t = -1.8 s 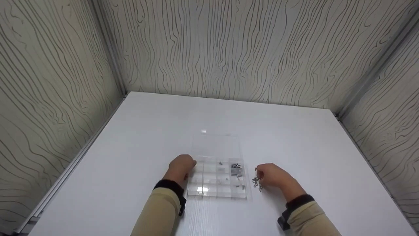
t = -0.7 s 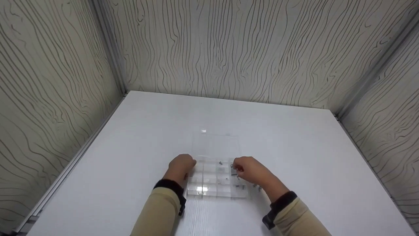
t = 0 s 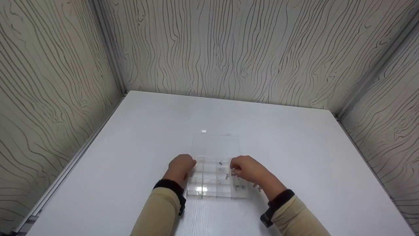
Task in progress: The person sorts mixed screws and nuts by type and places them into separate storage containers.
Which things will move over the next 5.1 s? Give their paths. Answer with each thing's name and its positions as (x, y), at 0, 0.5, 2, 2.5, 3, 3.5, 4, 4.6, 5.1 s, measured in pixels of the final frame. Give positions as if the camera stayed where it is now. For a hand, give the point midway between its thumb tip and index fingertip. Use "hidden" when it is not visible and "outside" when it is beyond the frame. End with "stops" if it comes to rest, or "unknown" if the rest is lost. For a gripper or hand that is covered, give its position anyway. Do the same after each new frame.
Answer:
small metal nut: hidden hidden (232, 171) (222, 177) stops
small metal nut: hidden hidden hidden hidden hidden hidden (254, 181) (252, 178) (236, 170)
right hand: (238, 176) (254, 176) (238, 178) (237, 178) (254, 179) (260, 189) (260, 188) (258, 184) (242, 177)

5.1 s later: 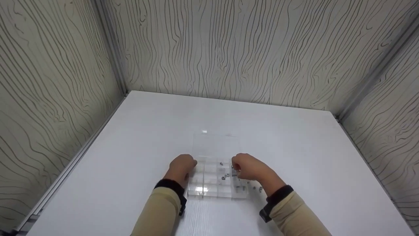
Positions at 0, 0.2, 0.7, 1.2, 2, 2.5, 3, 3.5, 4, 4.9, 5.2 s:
small metal nut: (236, 170) (229, 172) (225, 177) (225, 177) (225, 177) (225, 177) (225, 177) (225, 177) (225, 177) hidden hidden
small metal screw: hidden hidden hidden hidden (249, 182) (249, 178) (244, 184) (240, 191) stops
small metal nut: hidden hidden hidden hidden hidden hidden hidden hidden (255, 187) (252, 181) (241, 174)
right hand: (242, 178) (237, 179) (235, 179) (255, 180) (253, 188) (254, 183) (251, 189) (256, 185) (261, 191) (258, 185) (247, 178)

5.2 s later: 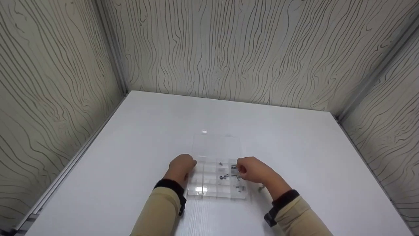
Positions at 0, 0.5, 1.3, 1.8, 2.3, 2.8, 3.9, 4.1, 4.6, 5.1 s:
small metal nut: (240, 174) (228, 175) (225, 177) hidden hidden hidden hidden hidden hidden hidden
small metal nut: hidden hidden (253, 179) (253, 180) (253, 179) (237, 172) (226, 177) hidden hidden hidden
right hand: (246, 179) (234, 179) (254, 178) (258, 185) (258, 184) (242, 178) (249, 170) (256, 169) (261, 175) (261, 177)

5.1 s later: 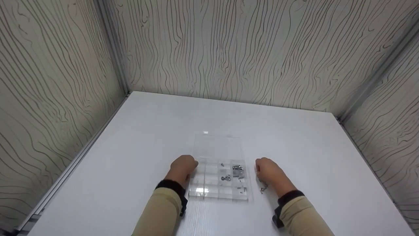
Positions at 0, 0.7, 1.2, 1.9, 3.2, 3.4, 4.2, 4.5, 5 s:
metal screw: (257, 171) (248, 167) (239, 167) (234, 169) (241, 178) (241, 178) hidden hidden hidden
small metal screw: hidden hidden hidden hidden (259, 175) (259, 176) (244, 177) (243, 183) (238, 193)
right hand: (263, 178) (251, 172) (242, 172) (238, 170) (264, 181) (264, 181) (250, 183) (249, 189) (256, 187)

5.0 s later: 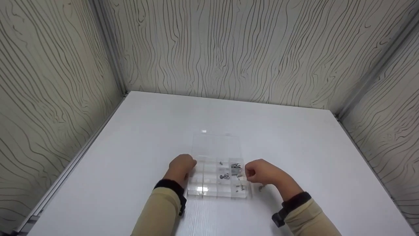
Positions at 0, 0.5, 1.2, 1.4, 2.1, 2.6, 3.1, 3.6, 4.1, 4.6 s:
small metal nut: hidden (261, 189) (260, 188) (259, 184) (232, 172) (219, 177) (219, 177) (219, 177) (219, 177) hidden
small metal screw: hidden hidden (253, 186) (253, 186) (253, 186) (253, 186) (253, 186) (251, 183) (251, 180) (244, 183)
right hand: (254, 185) (266, 193) (267, 192) (264, 188) (237, 178) (233, 180) (250, 177) (258, 189) (256, 184) (251, 187)

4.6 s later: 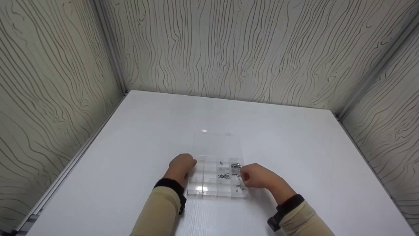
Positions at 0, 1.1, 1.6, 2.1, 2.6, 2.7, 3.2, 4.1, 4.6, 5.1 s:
small metal screw: hidden (260, 182) (260, 183) (256, 178) (243, 183) (242, 191) (242, 191) hidden hidden hidden
small metal nut: hidden hidden hidden hidden hidden hidden hidden (263, 179) (246, 172) (230, 173)
right hand: (251, 187) (265, 186) (268, 189) (261, 182) (249, 188) (248, 188) (258, 182) (270, 187) (249, 177) (237, 180)

